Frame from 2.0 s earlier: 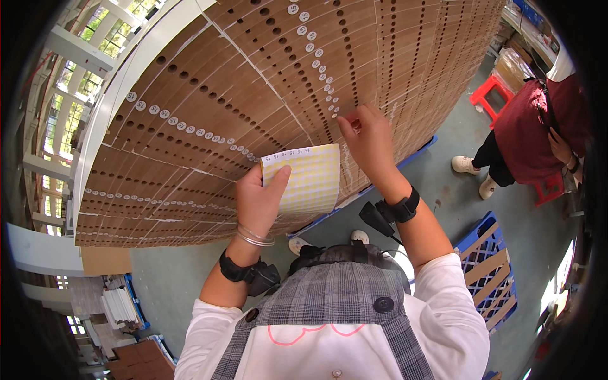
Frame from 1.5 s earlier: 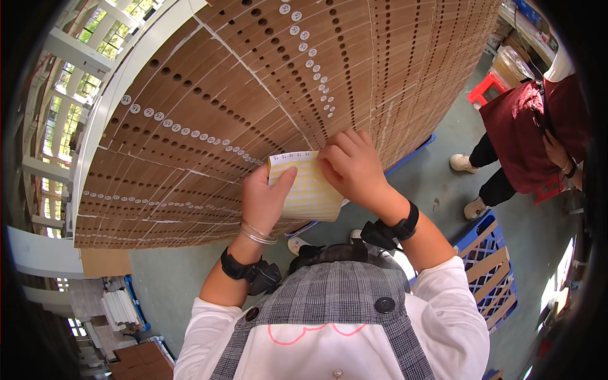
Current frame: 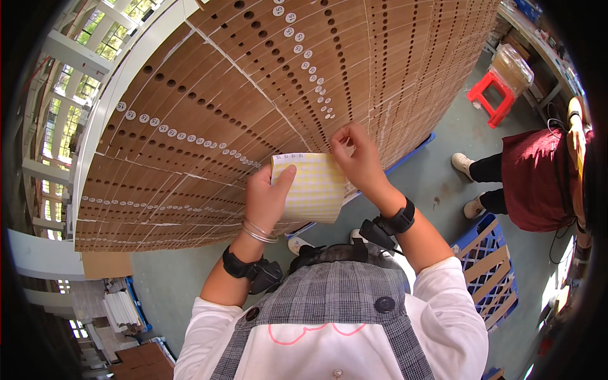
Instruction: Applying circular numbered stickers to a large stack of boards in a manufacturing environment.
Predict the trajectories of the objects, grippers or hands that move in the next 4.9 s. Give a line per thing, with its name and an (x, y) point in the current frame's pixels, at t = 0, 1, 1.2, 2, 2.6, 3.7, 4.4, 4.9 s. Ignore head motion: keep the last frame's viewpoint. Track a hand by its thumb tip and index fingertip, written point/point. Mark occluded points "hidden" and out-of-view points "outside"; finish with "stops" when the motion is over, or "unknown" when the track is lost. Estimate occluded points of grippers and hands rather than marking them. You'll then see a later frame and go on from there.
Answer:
yellow-backed sticker sheet, mostly used: (310, 187) (309, 192) (311, 193) (317, 189) (318, 194) (316, 194) (325, 193) (326, 194)
left hand: (292, 167)/(296, 170) (298, 171)/(299, 169) (299, 170)/(299, 171) (298, 167)/(300, 166) (305, 169)/(306, 174) (302, 168)/(305, 172) (301, 166)/(302, 179) unknown
right hand: (329, 146)/(334, 142) (313, 162)/(318, 156) (321, 164)/(320, 159) (339, 126)/(345, 125) (322, 167)/(325, 164) (313, 164)/(320, 158) (340, 136)/(345, 134) (340, 132)/(344, 131)

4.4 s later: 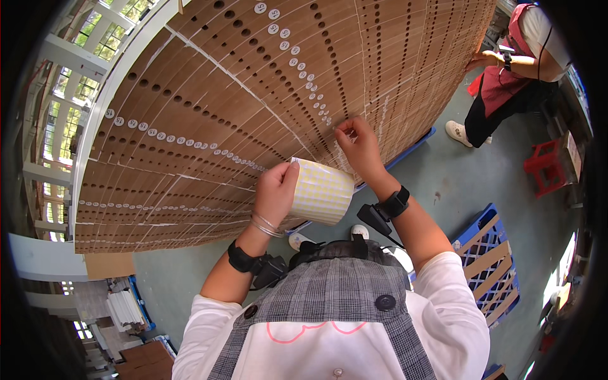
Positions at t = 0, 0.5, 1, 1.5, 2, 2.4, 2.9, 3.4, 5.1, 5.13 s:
yellow-backed sticker sheet, mostly used: (320, 191) (322, 192) (323, 192) (321, 202) (320, 201) (319, 201) (326, 185) (366, 168) (352, 182) (352, 181)
right hand: (336, 132)/(340, 131) (336, 128)/(339, 127) (329, 141)/(334, 138) (317, 169)/(319, 165) (333, 135)/(337, 135) (333, 131)/(339, 131) (357, 160)/(357, 170) (402, 171)/(397, 160) (376, 184)/(377, 176) (375, 185)/(376, 177)

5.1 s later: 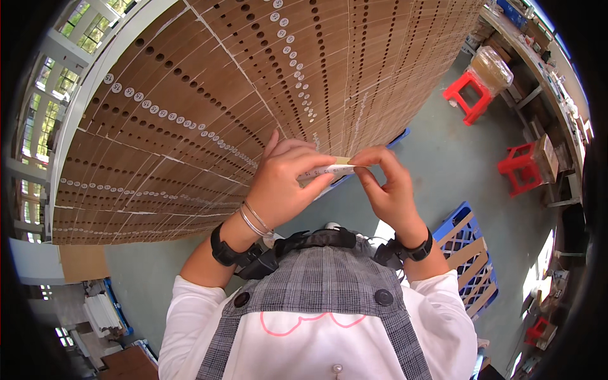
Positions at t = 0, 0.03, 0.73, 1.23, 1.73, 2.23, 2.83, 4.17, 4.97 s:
yellow-backed sticker sheet, mostly used: (334, 168) (334, 167) (321, 176) (313, 187) (290, 194) (286, 193) (288, 188) (284, 186) (283, 192)
left hand: (330, 179)/(330, 161) (329, 179)/(329, 163) (299, 172)/(301, 167) (299, 174)/(298, 170) (277, 172)/(276, 171) (273, 176)/(272, 175) (276, 173)/(275, 170) (270, 172)/(269, 170) (268, 173)/(268, 170)
right hand: (357, 171)/(358, 163) (356, 171)/(357, 163) (346, 171)/(344, 168) (344, 168)/(346, 164) (318, 145)/(322, 143) (313, 129)/(318, 127) (307, 158)/(310, 156) (309, 158)/(313, 154) (315, 134)/(319, 133)

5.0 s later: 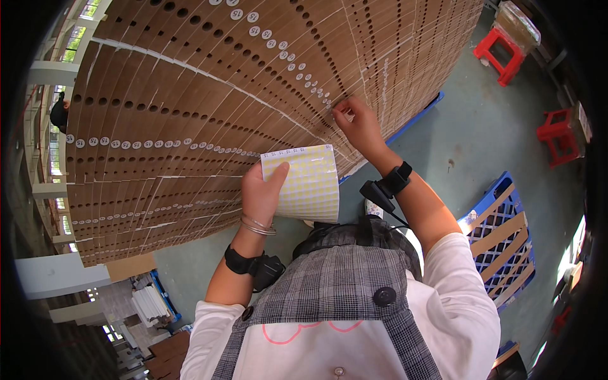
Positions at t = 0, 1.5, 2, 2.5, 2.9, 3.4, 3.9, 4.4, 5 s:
yellow-backed sticker sheet, mostly used: (304, 183) (301, 181) (305, 182) (330, 178) (350, 172) (335, 187) (290, 232) (298, 243) (374, 222)
left hand: (285, 165)/(286, 161) (282, 168)/(282, 164) (286, 166)/(286, 164) (308, 160)/(307, 155) (337, 151)/(334, 143) (320, 170)/(318, 163) (276, 227)/(276, 219) (288, 241)/(286, 231) (363, 222)/(357, 216)
right hand: (335, 113)/(339, 111) (333, 115)/(337, 113) (343, 118)/(350, 121) unknown

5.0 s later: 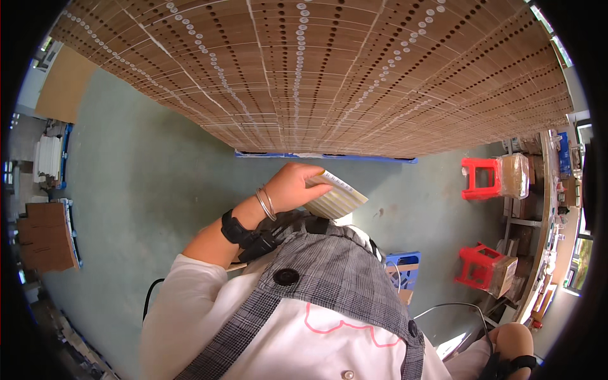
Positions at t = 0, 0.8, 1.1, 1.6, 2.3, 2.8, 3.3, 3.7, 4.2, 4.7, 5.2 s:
yellow-backed sticker sheet, mostly used: (335, 196) (396, 185) (423, 195) (424, 206) (446, 122) (534, 82) (526, 54) (522, 53) (525, 52) (517, 57) (523, 62)
round numbered sticker: hidden hidden hidden hidden hidden (546, 105) (555, 63) (528, 33) stops
round numbered sticker: hidden hidden hidden hidden hidden hidden hidden hidden hidden (521, 48) (522, 34)
left hand: (328, 189)/(323, 181) (390, 174)/(384, 164) (414, 182)/(406, 172) (424, 196)/(418, 186) (444, 107)/(432, 100) (515, 66)/(532, 70) (516, 38)/(521, 37) (512, 39)/(517, 36) (514, 35)/(514, 27) stops

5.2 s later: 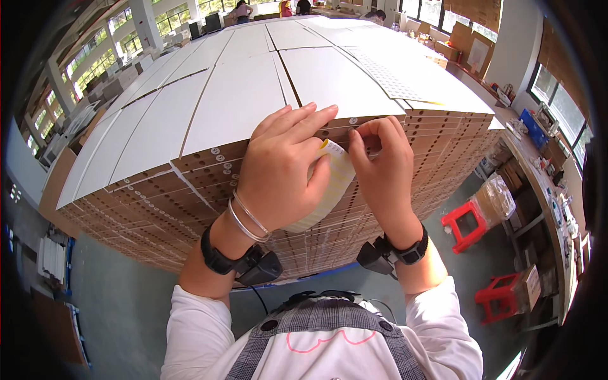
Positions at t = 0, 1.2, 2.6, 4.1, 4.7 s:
yellow-backed sticker sheet, mostly used: (333, 186) (329, 188) (327, 189) (325, 201) (315, 216)
left hand: (315, 158)/(309, 156) (315, 157)/(310, 155) (314, 157)/(310, 152) (310, 166)/(304, 165) (307, 167)/(301, 165)
right hand: (351, 134)/(362, 140) (349, 143)/(357, 146) (352, 149)/(361, 153) (358, 153)/(366, 155) (333, 162)/(335, 158)

